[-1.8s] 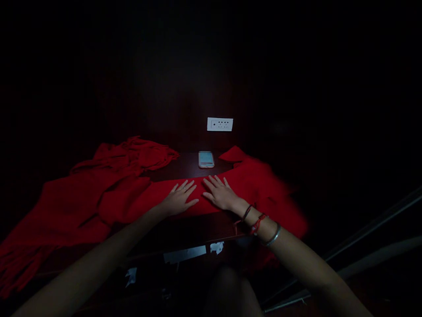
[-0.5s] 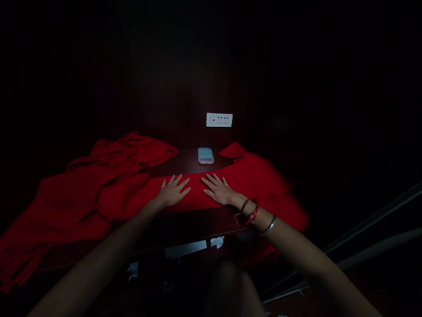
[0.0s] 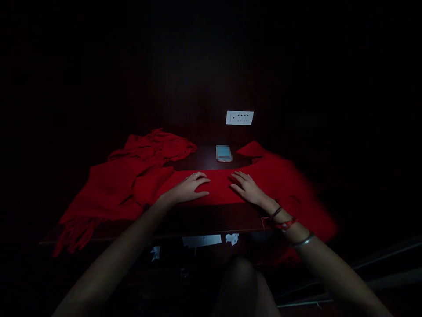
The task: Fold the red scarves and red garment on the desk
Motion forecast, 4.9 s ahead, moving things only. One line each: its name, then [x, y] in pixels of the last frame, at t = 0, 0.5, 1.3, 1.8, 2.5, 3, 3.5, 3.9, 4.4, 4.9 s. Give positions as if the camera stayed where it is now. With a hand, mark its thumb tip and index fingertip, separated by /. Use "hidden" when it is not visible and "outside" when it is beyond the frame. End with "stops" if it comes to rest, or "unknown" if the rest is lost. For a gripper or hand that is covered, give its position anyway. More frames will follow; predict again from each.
long red fringed scarf: [218, 188] [205, 187] [203, 187] [203, 188] [208, 190] [203, 187] [203, 192] [214, 194] stops
left hand: [207, 194]/[209, 183] [179, 199]/[195, 198] [192, 198]/[191, 197] [187, 200]/[192, 203] [196, 195]/[198, 189] [167, 196]/[174, 196] [159, 207]/[174, 205] [197, 187]/[198, 178] [198, 192]/[197, 178] [199, 190]/[197, 176]
right hand: [231, 187]/[229, 177] [219, 204]/[216, 200] [210, 201]/[208, 199] [213, 202]/[207, 204] [216, 206]/[207, 204] [202, 201]/[199, 202] [205, 204]/[202, 206] [210, 209]/[198, 207] [210, 193]/[208, 179] [208, 187]/[208, 176]

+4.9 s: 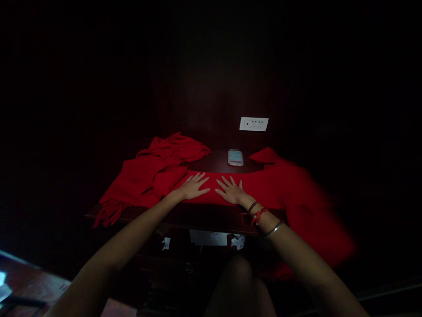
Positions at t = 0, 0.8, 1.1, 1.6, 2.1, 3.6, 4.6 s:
long red fringed scarf: [213, 188] [213, 188] [213, 188] [213, 188] [227, 190] [223, 187] [286, 161]
right hand: [217, 189]/[218, 178] [249, 193]/[250, 184] [230, 189]/[228, 178] [293, 180]/[292, 169] [246, 207]/[240, 201] [234, 200]/[229, 197] [298, 178]/[288, 175]

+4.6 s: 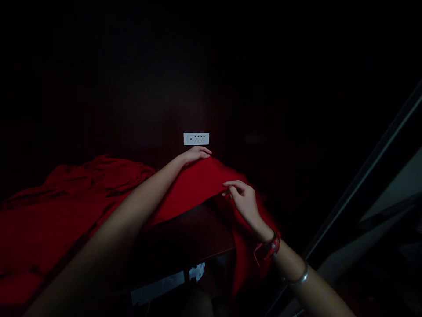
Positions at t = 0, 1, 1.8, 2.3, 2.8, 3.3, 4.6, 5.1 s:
long red fringed scarf: [191, 185] [206, 211] [178, 215] [179, 209] [181, 207] [187, 208] [186, 203] [186, 204]
left hand: [209, 156]/[212, 154] [237, 178]/[239, 172] [156, 238]/[176, 223] [163, 208]/[177, 200] [169, 203]/[177, 198] [176, 225]/[186, 215] [177, 208]/[178, 209] [173, 209]/[178, 209]
right hand: [231, 187]/[223, 186] [264, 197]/[262, 201] [204, 228]/[199, 215] [210, 216]/[199, 205] [218, 216]/[205, 205] [221, 217]/[216, 214] [219, 215]/[216, 205] [225, 209]/[223, 207]

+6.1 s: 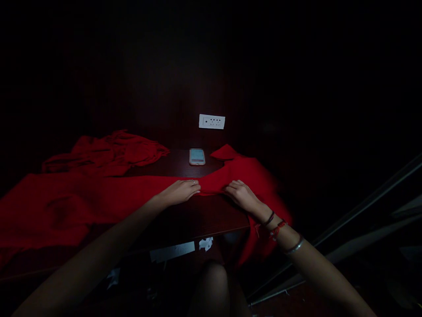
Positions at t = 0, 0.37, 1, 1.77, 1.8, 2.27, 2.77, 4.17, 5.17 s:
long red fringed scarf: [206, 184] [206, 185] [208, 184] [204, 183] [203, 182] [180, 170] [182, 179] [201, 192] [207, 190]
left hand: [199, 192]/[196, 193] [201, 194]/[200, 191] [206, 195]/[203, 196] [176, 186]/[183, 184] [171, 185]/[180, 183] [80, 161]/[93, 155] unknown
right hand: [226, 194]/[224, 192] [229, 192]/[227, 192] [223, 197]/[222, 195] [236, 187]/[234, 189] [236, 186]/[234, 187] [242, 168]/[240, 170] [235, 175]/[234, 178] [243, 203]/[240, 202] [244, 203]/[242, 204]

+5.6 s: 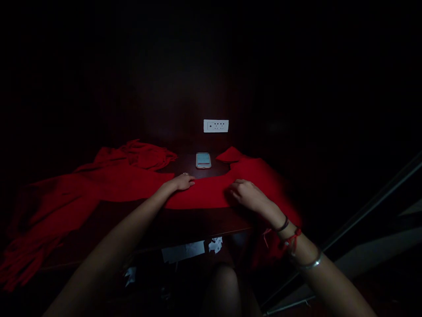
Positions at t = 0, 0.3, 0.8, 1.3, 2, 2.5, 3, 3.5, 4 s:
long red fringed scarf: [203, 193] [199, 193] [197, 190] [197, 190] [197, 190] [199, 188] [200, 186] stops
right hand: [231, 193]/[230, 191] [216, 200]/[214, 190] stops

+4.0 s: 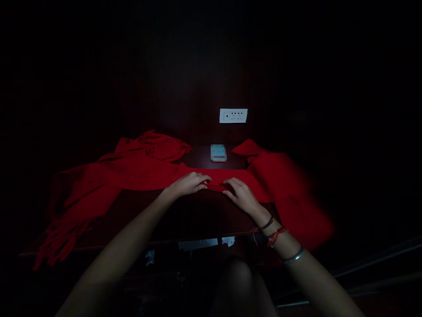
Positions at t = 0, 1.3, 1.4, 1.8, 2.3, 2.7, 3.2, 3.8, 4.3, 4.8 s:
long red fringed scarf: [216, 180] [197, 175] [197, 176] [199, 175] [201, 174] [200, 176] [195, 179] [198, 181] [202, 180] [202, 180]
left hand: [207, 186]/[211, 182] [177, 174]/[183, 167] [179, 173]/[184, 168] [183, 173]/[187, 171] [191, 177]/[193, 172] [192, 176]/[192, 180] [174, 187]/[178, 186] [192, 184]/[191, 171] [188, 188]/[192, 173] [194, 181]/[196, 172]
right hand: [225, 190]/[222, 184] [212, 175]/[209, 170] [213, 173]/[210, 171] [214, 171]/[213, 171] [210, 173]/[210, 174] [208, 177]/[205, 171] [206, 186]/[204, 188] [206, 192]/[202, 196] [212, 189]/[213, 175] [212, 177]/[214, 169]

